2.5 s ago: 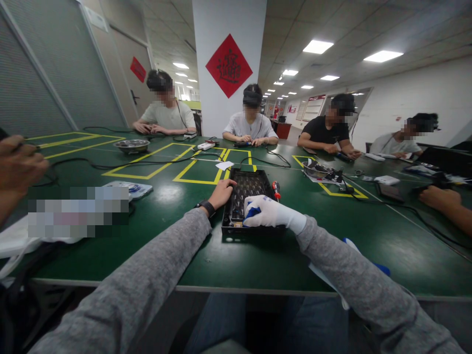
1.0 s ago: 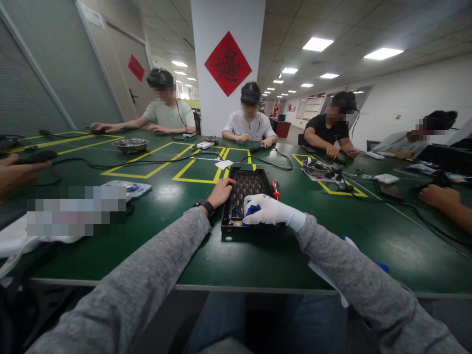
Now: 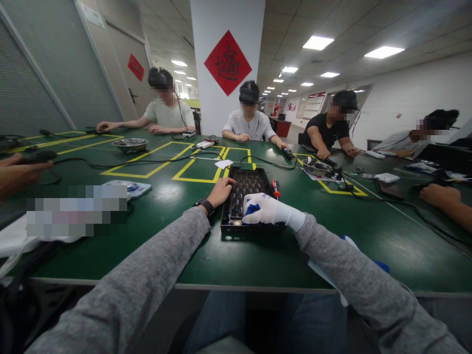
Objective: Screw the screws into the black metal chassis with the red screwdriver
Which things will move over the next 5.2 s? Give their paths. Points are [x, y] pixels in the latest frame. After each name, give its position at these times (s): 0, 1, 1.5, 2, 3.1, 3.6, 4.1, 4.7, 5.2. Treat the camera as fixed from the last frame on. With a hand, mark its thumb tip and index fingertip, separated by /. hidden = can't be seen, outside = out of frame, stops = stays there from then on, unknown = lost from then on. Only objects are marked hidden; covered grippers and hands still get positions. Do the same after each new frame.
left hand: [229, 187]/[236, 183] [228, 187]/[236, 183] [229, 187]/[236, 183] [229, 187]/[236, 183] [229, 187]/[236, 183] [229, 187]/[236, 183] [229, 187]/[236, 183] [232, 184]/[235, 180] [248, 192]/[249, 193]
right hand: [245, 222]/[249, 220] [245, 222]/[248, 221] [245, 222]/[249, 221] [245, 222]/[249, 221] [245, 223]/[250, 222] [244, 209]/[249, 214] [253, 198]/[251, 191] [254, 194]/[254, 193] [255, 189]/[252, 188]

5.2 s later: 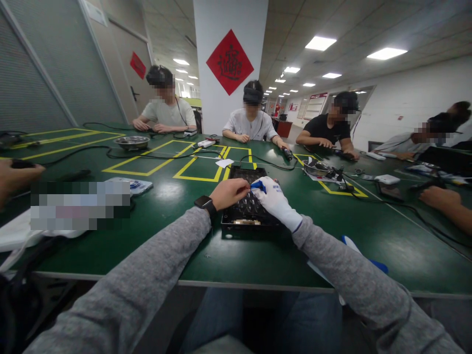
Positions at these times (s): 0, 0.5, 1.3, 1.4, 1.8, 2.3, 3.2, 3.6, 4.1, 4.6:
left hand: [249, 191]/[250, 192] [247, 190]/[247, 191] [246, 187]/[244, 189] [241, 181]/[238, 186] [233, 182]/[229, 192] stops
right hand: [256, 188]/[253, 187] [255, 189]/[259, 184] [250, 187]/[253, 190] [245, 191]/[252, 195] [235, 214]/[235, 212] [236, 218]/[232, 216] [237, 217]/[231, 215] [238, 216]/[232, 216] [237, 217]/[232, 216] [238, 208]/[235, 209]

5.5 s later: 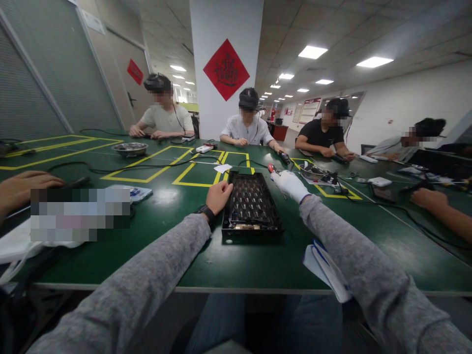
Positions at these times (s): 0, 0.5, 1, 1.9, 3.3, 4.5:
red and black screwdriver: [274, 172] [249, 172] [251, 174] [252, 177] [252, 177] [249, 175]
left hand: [233, 186]/[227, 194] [241, 210]/[240, 214] [241, 215]/[239, 213] stops
right hand: [271, 177]/[274, 183] [249, 181]/[244, 180] [251, 181]/[242, 183] [253, 179]/[242, 185] [250, 182]/[246, 185] [250, 183]/[243, 182]

